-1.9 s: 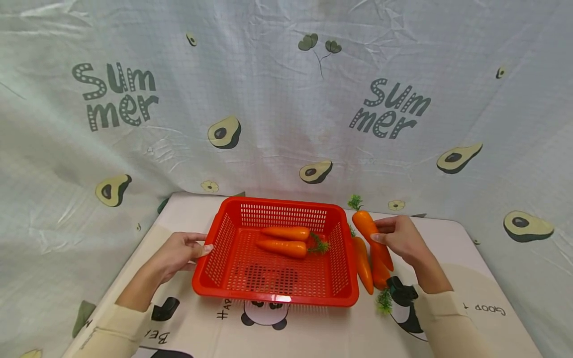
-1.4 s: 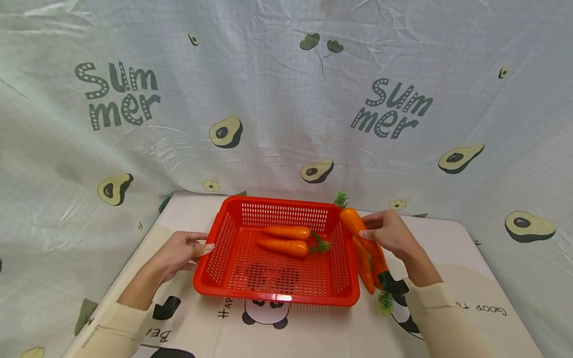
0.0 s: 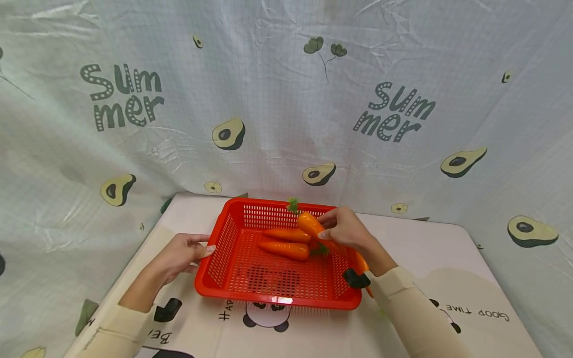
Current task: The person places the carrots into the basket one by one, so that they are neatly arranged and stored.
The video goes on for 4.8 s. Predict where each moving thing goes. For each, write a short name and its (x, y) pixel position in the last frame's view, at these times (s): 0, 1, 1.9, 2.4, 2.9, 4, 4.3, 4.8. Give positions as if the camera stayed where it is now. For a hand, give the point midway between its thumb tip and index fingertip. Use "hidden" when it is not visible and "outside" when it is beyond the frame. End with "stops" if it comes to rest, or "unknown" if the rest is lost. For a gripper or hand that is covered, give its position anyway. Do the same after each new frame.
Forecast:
orange carrot with green top: (316, 230) (292, 237) (281, 245) (278, 248) (277, 247) (278, 253) (278, 262) (281, 262)
right hand: (313, 229) (291, 239) (282, 245) (277, 247) (276, 247) (276, 252) (276, 253) (284, 237)

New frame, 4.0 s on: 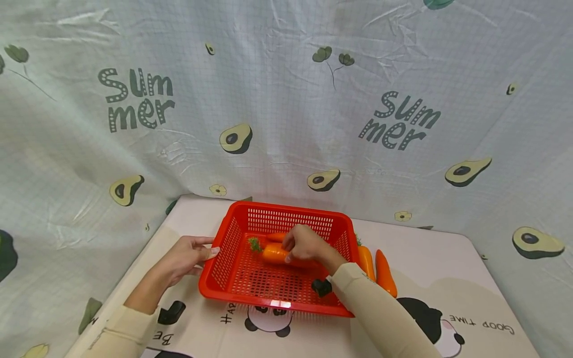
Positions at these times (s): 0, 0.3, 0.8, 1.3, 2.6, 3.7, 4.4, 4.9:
dark orange carrot with green top: (385, 274) (385, 274) (385, 274) (385, 274) (385, 274) (383, 277) (386, 264) (383, 254)
right hand: (280, 255) (279, 256) (288, 241) (316, 229) (382, 258) (378, 272) (379, 258) (375, 250)

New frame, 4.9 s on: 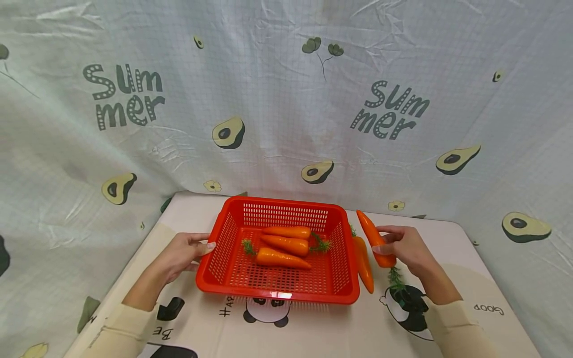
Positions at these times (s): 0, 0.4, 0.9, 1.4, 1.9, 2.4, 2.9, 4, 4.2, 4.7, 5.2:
dark orange carrot with green top: (377, 241) (367, 235) (347, 230) (322, 231) (306, 233) (292, 239) (281, 252) (280, 261) (281, 261) (285, 268) (286, 272)
right hand: (370, 239) (360, 234) (340, 231) (319, 236) (306, 239) (292, 245) (281, 256) (278, 264) (279, 264) (283, 266) (286, 251)

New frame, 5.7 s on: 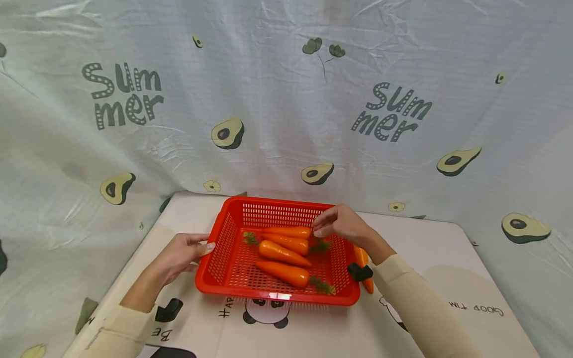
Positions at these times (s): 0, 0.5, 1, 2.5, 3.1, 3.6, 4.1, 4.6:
light orange carrot with green top: (364, 265) (364, 265) (364, 265) (372, 263) (376, 263) (378, 262) (383, 256) (383, 248)
right hand: (310, 230) (338, 229) (354, 239) (363, 271) (368, 265) (369, 263) (375, 257) (375, 250)

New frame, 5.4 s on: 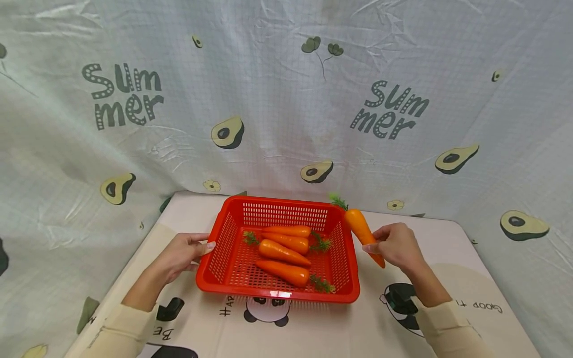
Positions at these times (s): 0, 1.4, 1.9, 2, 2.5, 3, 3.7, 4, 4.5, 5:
light orange carrot with green top: (364, 235) (333, 241) (324, 241) (321, 241) (310, 243) (300, 248) (289, 253) (284, 254) (283, 257) (282, 266)
right hand: (364, 244) (335, 250) (325, 253) (323, 253) (314, 255) (305, 258) (295, 262) (292, 262) (290, 263) (290, 271)

